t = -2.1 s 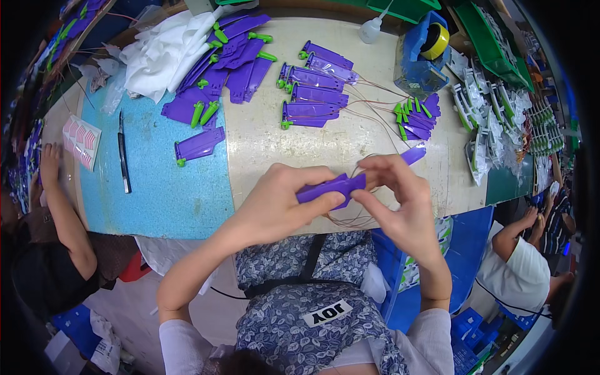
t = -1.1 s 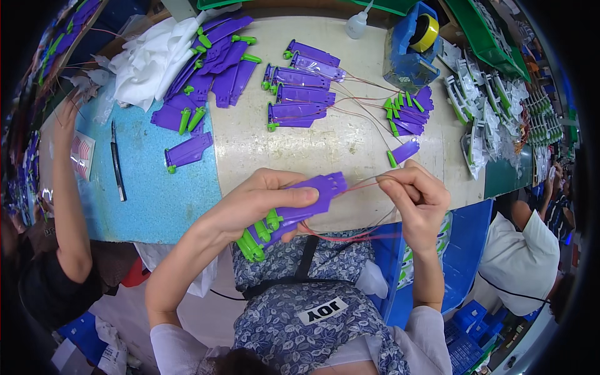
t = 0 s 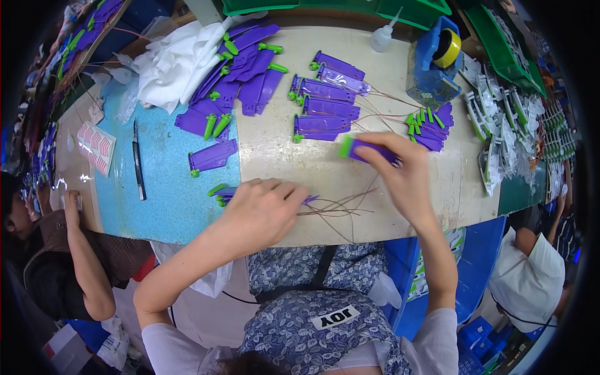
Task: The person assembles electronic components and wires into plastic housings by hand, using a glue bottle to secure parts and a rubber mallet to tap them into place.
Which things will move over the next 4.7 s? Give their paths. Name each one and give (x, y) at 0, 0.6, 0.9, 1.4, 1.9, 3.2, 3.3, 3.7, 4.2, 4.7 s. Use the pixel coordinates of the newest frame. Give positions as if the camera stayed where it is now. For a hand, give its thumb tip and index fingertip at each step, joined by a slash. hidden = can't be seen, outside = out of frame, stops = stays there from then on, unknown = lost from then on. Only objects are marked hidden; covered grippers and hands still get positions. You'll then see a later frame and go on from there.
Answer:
stack of purple housings with green tips and wires: (253, 196) (248, 192) (257, 197) (257, 197) (257, 197) (268, 195) (265, 195) (257, 190) stops
purple cover with green tip: (367, 150) (312, 150) (333, 170) (332, 181) (343, 185) hidden hidden hidden hidden hidden
purple housing with wires: (322, 128) (314, 155) (295, 172) (319, 181) (343, 182) hidden hidden hidden hidden hidden
purple housing with wires: (331, 110) (331, 110) (331, 110) (331, 110) (331, 110) (331, 110) (331, 110) (331, 110) (331, 110) (348, 165)
purple cover with green tip: hidden hidden hidden hidden hidden (446, 126) (446, 122) (359, 162) (364, 160) (347, 162)
left hand: (293, 211)/(298, 198) (290, 192)/(290, 180) (302, 182)/(296, 162) (331, 195)/(328, 169) (339, 200)/(338, 180) (322, 217)/(324, 205) (322, 217)/(324, 205) (311, 210)/(316, 197) (307, 211)/(315, 199) (317, 203)/(317, 189)
right hand: (363, 152)/(360, 139) (315, 155)/(312, 138) (324, 178)/(333, 162) (330, 190)/(345, 181) (362, 187)/(367, 176) (452, 136)/(450, 123) (451, 134)/(453, 125) (358, 161)/(358, 153) (365, 159)/(363, 150) (344, 171)/(348, 153)

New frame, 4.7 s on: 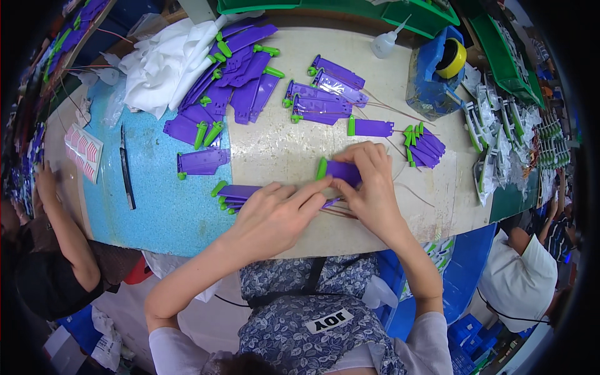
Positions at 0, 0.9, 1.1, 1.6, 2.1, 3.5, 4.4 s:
stack of purple housings with green tips and wires: (246, 198) (245, 198) (245, 198) (273, 206) (228, 183) (218, 198) (268, 200)
purple housing with wires: (343, 175) (320, 180) (335, 189) hidden hidden hidden hidden
purple cover with green tip: (341, 171) (343, 188) (341, 197) (307, 189) hidden hidden hidden
purple cover with green tip: (370, 128) (370, 128) (370, 128) (370, 128) (323, 110) (324, 192) (304, 183)
purple housing with wires: (322, 111) (322, 111) (322, 111) (322, 111) (322, 111) (296, 181) hidden
left hand: (310, 213)/(311, 199) (335, 197)/(325, 174) (335, 207)/(332, 186) (316, 195)/(311, 198) (297, 183)/(296, 171) (289, 190)/(287, 169) (315, 188)/(313, 183)
right hand: (338, 180)/(343, 162) (353, 198)/(357, 188) (363, 196)/(367, 181) (354, 197)/(359, 189) (334, 107)/(332, 100) (314, 197)/(329, 177) (405, 158)/(418, 136)

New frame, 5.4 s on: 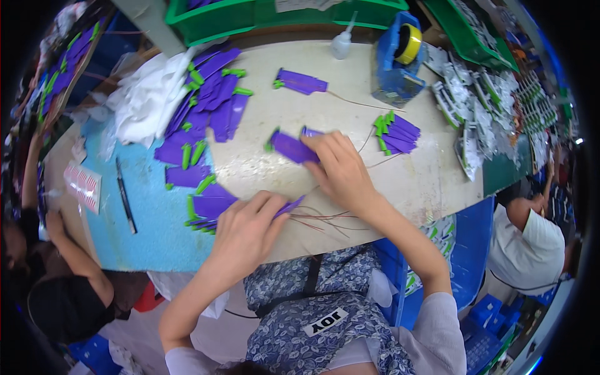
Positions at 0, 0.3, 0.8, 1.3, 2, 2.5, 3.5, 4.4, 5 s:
stack of purple housings with green tips and wires: (225, 208) (225, 200) (224, 213) (220, 210) (220, 210) (261, 220) (253, 178) (241, 183) hidden
purple housing with wires: (292, 147) (316, 186) (321, 192) (297, 201) (307, 206) hidden hidden hidden hidden
glossy purple housing with wires: (314, 136) (339, 150) (339, 150) (339, 150) (339, 150) (339, 150) (329, 171) hidden hidden
purple cover with green tip: hidden (407, 127) (320, 189) (322, 203) (321, 212) (305, 210) hidden hidden hidden
purple cover with green tip: hidden hidden hidden hidden hidden hidden (412, 128) (289, 175) (289, 170)
left hand: (289, 218)/(286, 205) (286, 209)/(283, 195) (287, 247)/(293, 232) (295, 217)/(288, 197) (313, 220)/(306, 199) (312, 211)/(312, 219) (313, 195)/(314, 177) (285, 207)/(289, 183) (278, 194)/(278, 160)
right hand: (310, 164)/(310, 141) (413, 132)/(420, 121) (320, 186)/(315, 179) (314, 211)/(326, 192) (335, 212)/(340, 200) (367, 182)/(371, 180) (412, 135)/(414, 127) (298, 178)/(302, 163) (281, 184)/(295, 165)

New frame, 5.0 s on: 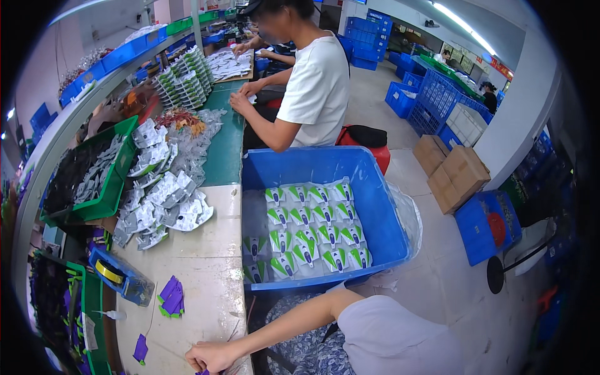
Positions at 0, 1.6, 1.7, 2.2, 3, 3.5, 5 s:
purple cover with green tip: (202, 371) outside outside outside (217, 373) (207, 366) (210, 373)
left hand: outside outside outside (206, 374)/(206, 370) (220, 374)/(221, 373) (207, 367)/(182, 367) (205, 373)/(212, 365)
right hand: outside/(199, 367) outside outside/(210, 372) (195, 365)/(191, 362) (150, 346)/(127, 337) (207, 346)/(196, 347) (193, 354)/(188, 352)

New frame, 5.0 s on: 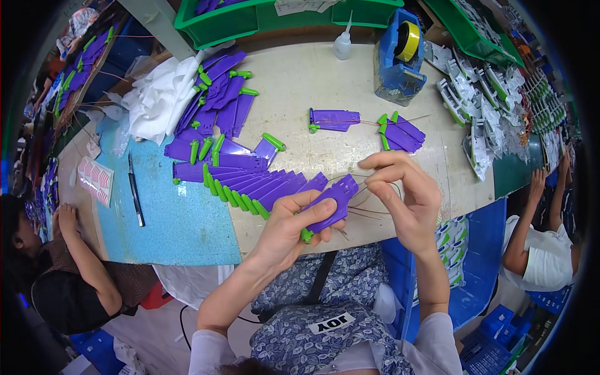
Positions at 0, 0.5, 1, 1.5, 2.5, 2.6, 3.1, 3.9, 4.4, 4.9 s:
purple housing with wires: (335, 119) (335, 119) (335, 119) (335, 119) (335, 119) (335, 119) (335, 119) (331, 121) (330, 165) (342, 208)
purple cover with green tip: (328, 205) (342, 220) (348, 229) (345, 220) (329, 211) (327, 208) (324, 200) hidden hidden hidden
purple cover with green tip: hidden hidden hidden hidden hidden hidden (402, 142) (330, 120) (341, 170) (345, 211)
left hand: (330, 202)/(338, 205) (350, 184)/(356, 216) (357, 197)/(366, 228) (350, 214)/(354, 225) (335, 211)/(341, 206) (334, 208)/(340, 205) (329, 204)/(328, 194) (301, 163)/(302, 151) (339, 179)/(329, 166) (343, 222)/(341, 206)
right hand: (368, 190)/(373, 185) (359, 212)/(376, 201) (376, 217)/(389, 212) (378, 211)/(389, 204) (364, 200)/(361, 175) (366, 215)/(365, 198) (403, 148)/(407, 139) (333, 124)/(330, 104) (338, 183)/(361, 160) (363, 210)/(367, 193)

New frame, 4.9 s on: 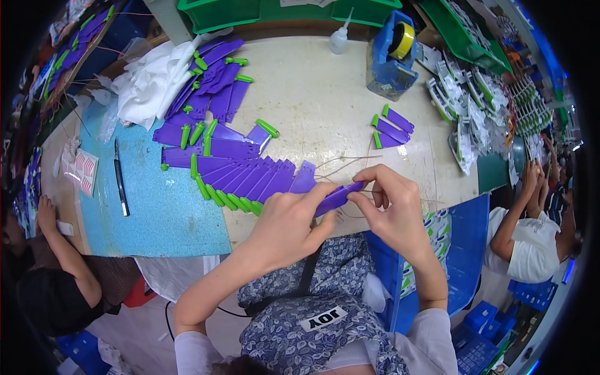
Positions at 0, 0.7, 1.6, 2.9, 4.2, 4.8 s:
white glue bottle: (339, 39) (339, 39) (339, 39) (399, 209) (413, 116) (336, 68)
purple housing with wires: (336, 194) (317, 204) (302, 202) hidden (290, 173) (287, 185)
purple cover with green tip: (337, 198) (315, 202) (301, 200) hidden (289, 171) (286, 183)
left hand: (336, 208)/(334, 192) (318, 195)/(328, 200) (302, 202)/(306, 188) unknown
right hand: (355, 197)/(359, 180) (399, 185)/(405, 167) (361, 101)/(385, 73) (369, 222)/(389, 191) (408, 123)/(404, 109) (400, 119)/(399, 90)

